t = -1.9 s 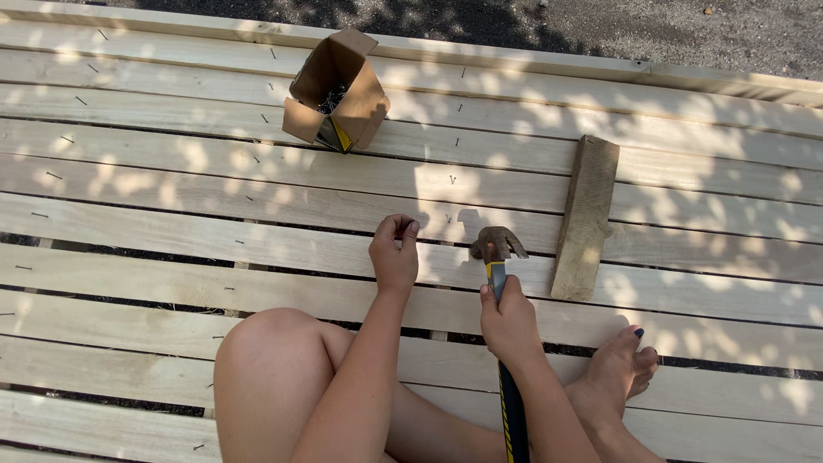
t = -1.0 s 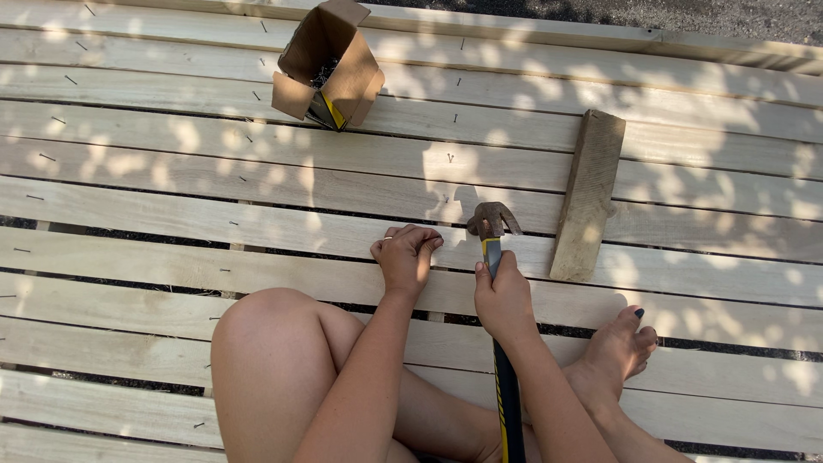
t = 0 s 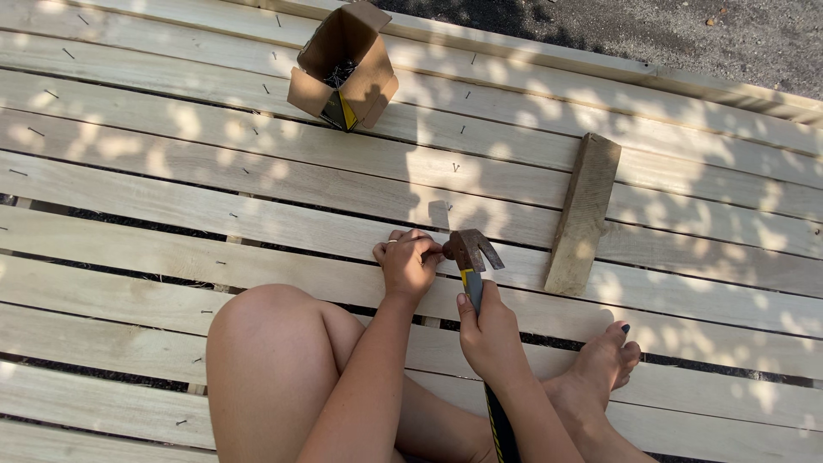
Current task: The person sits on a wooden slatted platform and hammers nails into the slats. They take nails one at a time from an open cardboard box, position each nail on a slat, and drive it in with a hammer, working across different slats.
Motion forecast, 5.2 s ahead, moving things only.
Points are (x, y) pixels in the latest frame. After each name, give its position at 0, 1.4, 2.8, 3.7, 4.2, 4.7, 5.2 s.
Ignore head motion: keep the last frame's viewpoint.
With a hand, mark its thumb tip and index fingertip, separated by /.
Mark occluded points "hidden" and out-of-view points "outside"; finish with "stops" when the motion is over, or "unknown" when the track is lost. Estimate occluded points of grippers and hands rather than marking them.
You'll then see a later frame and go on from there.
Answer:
claw hammer with yellow and black handle: (485, 337) (496, 267) (494, 147) (465, 132) stops
open cardboard box of nails: (343, 72) (343, 72) (343, 72) (343, 72) (343, 72) (313, 29) (276, 158)
left hand: (442, 253)/(439, 253) (413, 223)/(412, 213) (416, 126)/(402, 103) (418, 121)/(402, 96) (408, 118)/(391, 92) (337, 34)/(323, 26) (305, 177)/(303, 175)
right hand: (464, 295)/(474, 298) (479, 208)/(502, 195) (461, 105)/(456, 95) (427, 64)/(402, 46) (428, 64)/(393, 44) (416, 60)/(385, 43) (407, 58)/(380, 44)

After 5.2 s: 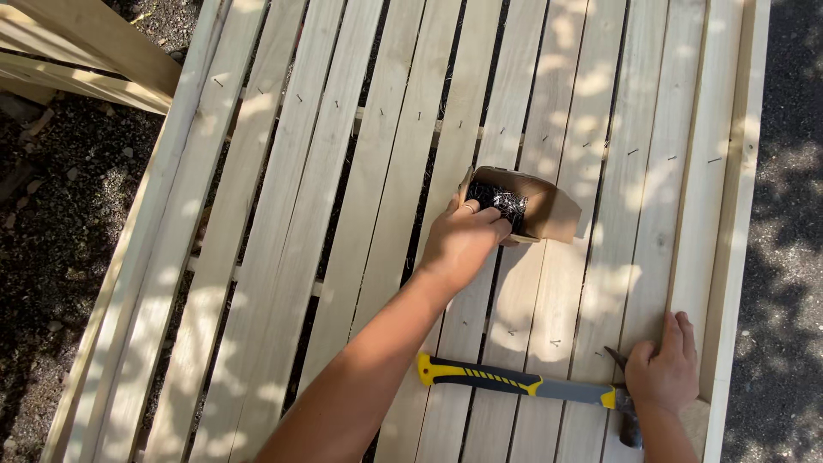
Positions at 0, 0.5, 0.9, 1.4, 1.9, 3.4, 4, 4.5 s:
claw hammer with yellow and black handle: (540, 387) (542, 388) (546, 384) (536, 384) (540, 401) (509, 394) (490, 397) (475, 388)
open cardboard box of nails: (517, 208) (470, 218) stops
small metal nail: hidden hidden hidden (439, 248) (418, 328) (421, 310) (427, 306) (430, 305)
left hand: (498, 236)/(500, 233) (469, 230)/(466, 219) (465, 229)/(464, 212) (441, 250)/(438, 259) (418, 333)/(413, 335) (418, 309)/(418, 309) (422, 308)/(422, 307) (424, 307)/(424, 304)
right hand: (655, 341)/(671, 310) (549, 387)/(525, 408) (548, 367)/(540, 397) (556, 364)/(548, 392) (568, 376)/(563, 376) (500, 406)/(505, 395) (488, 392)/(488, 390) (489, 373)/(478, 383)

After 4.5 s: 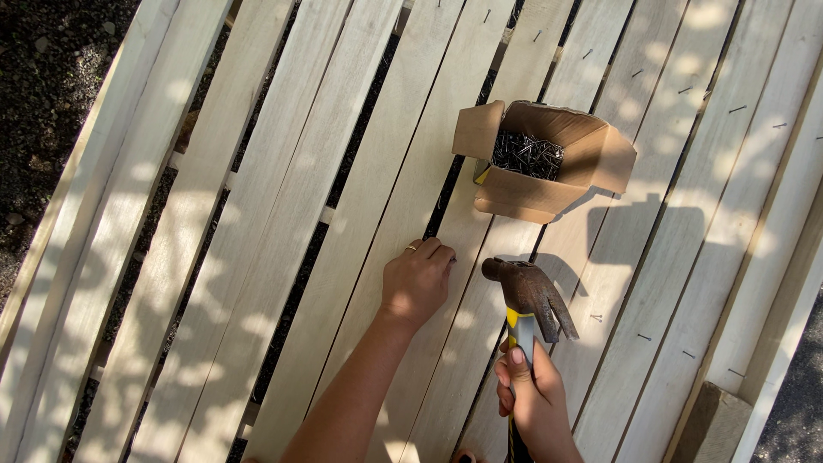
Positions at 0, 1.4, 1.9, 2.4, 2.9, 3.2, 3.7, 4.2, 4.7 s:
claw hammer with yellow and black handle: (521, 367) (518, 358) (502, 345) (520, 336) (525, 338) (548, 329) (536, 325) (523, 322) (470, 341)
small metal nail: hidden hidden hidden hidden hidden hidden hidden (400, 169) (390, 234)
left hand: (447, 262)/(448, 259) (444, 264)/(444, 248) (430, 278)/(401, 241) (428, 274)/(400, 237) (466, 185)/(473, 162) (548, 142)/(547, 143) (531, 148)/(524, 146) (402, 178)/(392, 150) (390, 232)/(387, 230)
right hand: (516, 347)/(498, 355) (509, 334)/(496, 345) (488, 332)/(484, 346) (515, 313)/(502, 326) (524, 316)/(505, 323) (566, 304)/(535, 310) (556, 300)/(520, 313) (534, 302)/(505, 312) (461, 320)/(451, 335)

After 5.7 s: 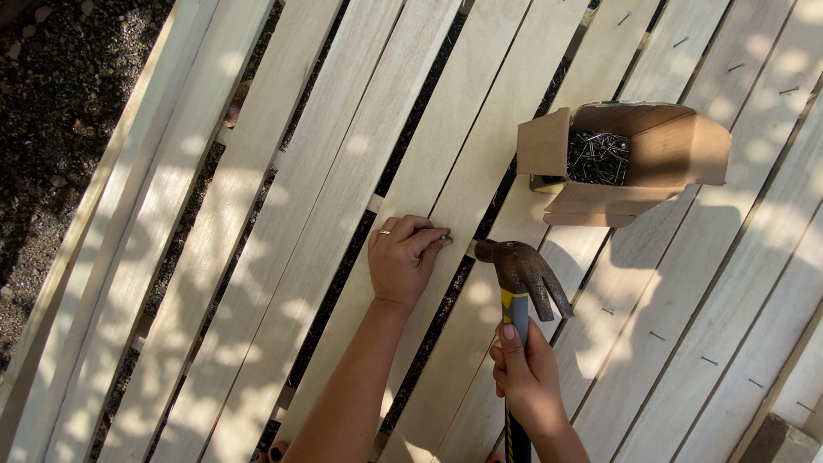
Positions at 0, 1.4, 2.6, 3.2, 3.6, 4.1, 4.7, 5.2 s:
claw hammer with yellow and black handle: (516, 347) (505, 322) (591, 337) (587, 348) (570, 345) (506, 317) (502, 323) (500, 324)
small metal nail: hidden hidden hidden hidden (464, 126) (382, 205) (396, 207) (397, 211)
left hand: (450, 240)/(444, 234) (418, 250)/(402, 211) (614, 151)/(621, 140) (622, 143)/(628, 138) (458, 143)/(459, 115) (384, 201)/(381, 201) (398, 208)/(394, 210) (398, 210)/(394, 213)
right hand: (505, 323)/(497, 340) (480, 291)/(485, 301) (608, 311)/(590, 310) (586, 318)/(584, 317) (556, 319)/(559, 323) (484, 297)/(489, 299) (476, 303)/(485, 306) (474, 304)/(484, 308)

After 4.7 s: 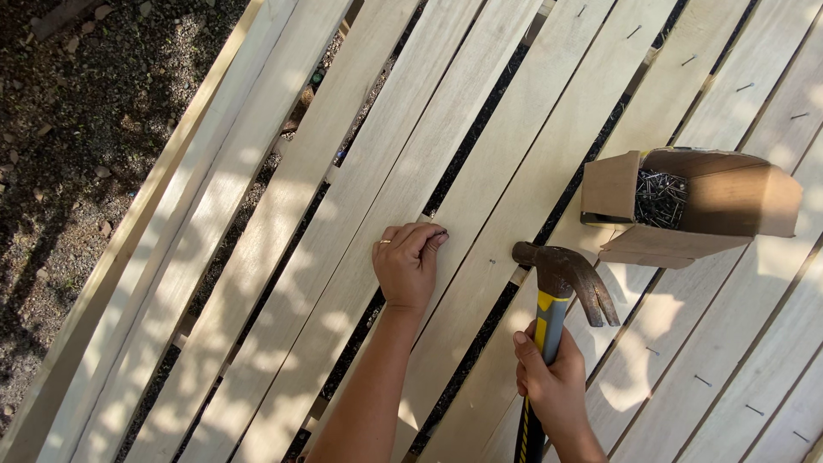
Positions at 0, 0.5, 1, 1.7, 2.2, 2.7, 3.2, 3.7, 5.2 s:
claw hammer with yellow and black handle: (543, 358) (541, 358) (531, 349) (506, 333) (505, 325) (700, 373) (588, 302) (451, 134) (430, 98)
open cardboard box of nails: (684, 206) (684, 206) (684, 206) (684, 206) (684, 206) (692, 202) (413, 131) (247, 159) (222, 149)
left hand: (444, 232)/(440, 234) (444, 235)/(440, 236) (450, 239)/(445, 238) (405, 245)/(405, 219) (402, 243)/(402, 219) (673, 243)/(690, 230) (421, 177)/(407, 177) (298, 184)/(275, 159) (277, 179)/(287, 182)
right hand: (518, 334)/(525, 338) (515, 335)/(524, 339) (519, 319)/(508, 326) (484, 304)/(484, 321) (480, 287)/(488, 305) (751, 356)/(690, 340) (563, 270)/(568, 270) (393, 122)/(414, 101) (399, 115)/(408, 84)

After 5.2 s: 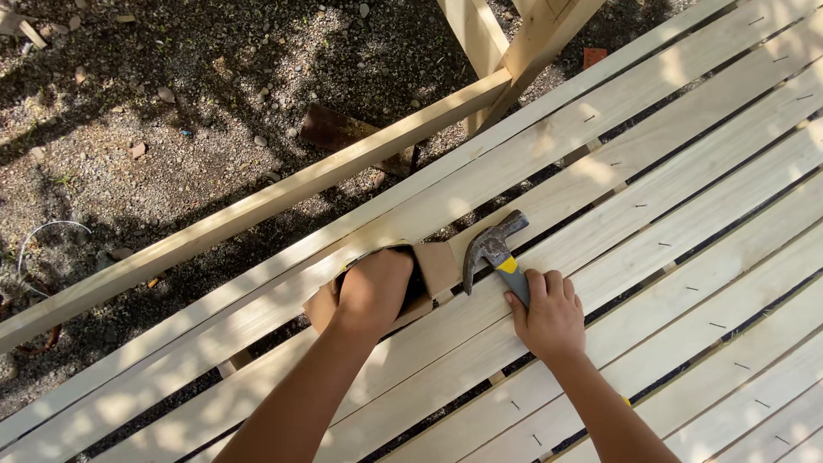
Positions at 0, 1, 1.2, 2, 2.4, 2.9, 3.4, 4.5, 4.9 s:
claw hammer with yellow and black handle: (547, 313) (544, 316) (544, 316) (544, 316) (544, 316) (541, 320) (541, 319) (581, 393) (577, 456)
small metal nail: hidden (434, 372) (429, 371) (433, 357) (464, 359) (478, 357) (476, 355) (484, 358) (485, 356)
left hand: (380, 287)/(386, 292) (426, 389)/(441, 375) (422, 379)/(428, 373) (424, 365)/(429, 357) (461, 358)/(462, 357) (473, 355)/(473, 357) (473, 355)/(472, 355) (479, 359)/(478, 359) (481, 358)/(480, 358)
right hand: (508, 294)/(527, 274) (505, 290)/(525, 271) (495, 297)/(527, 270) (471, 352)/(485, 343) (480, 343)/(490, 339) (525, 323)/(546, 308) (525, 322)/(547, 308) (568, 397)/(562, 373) (547, 430)/(556, 424)

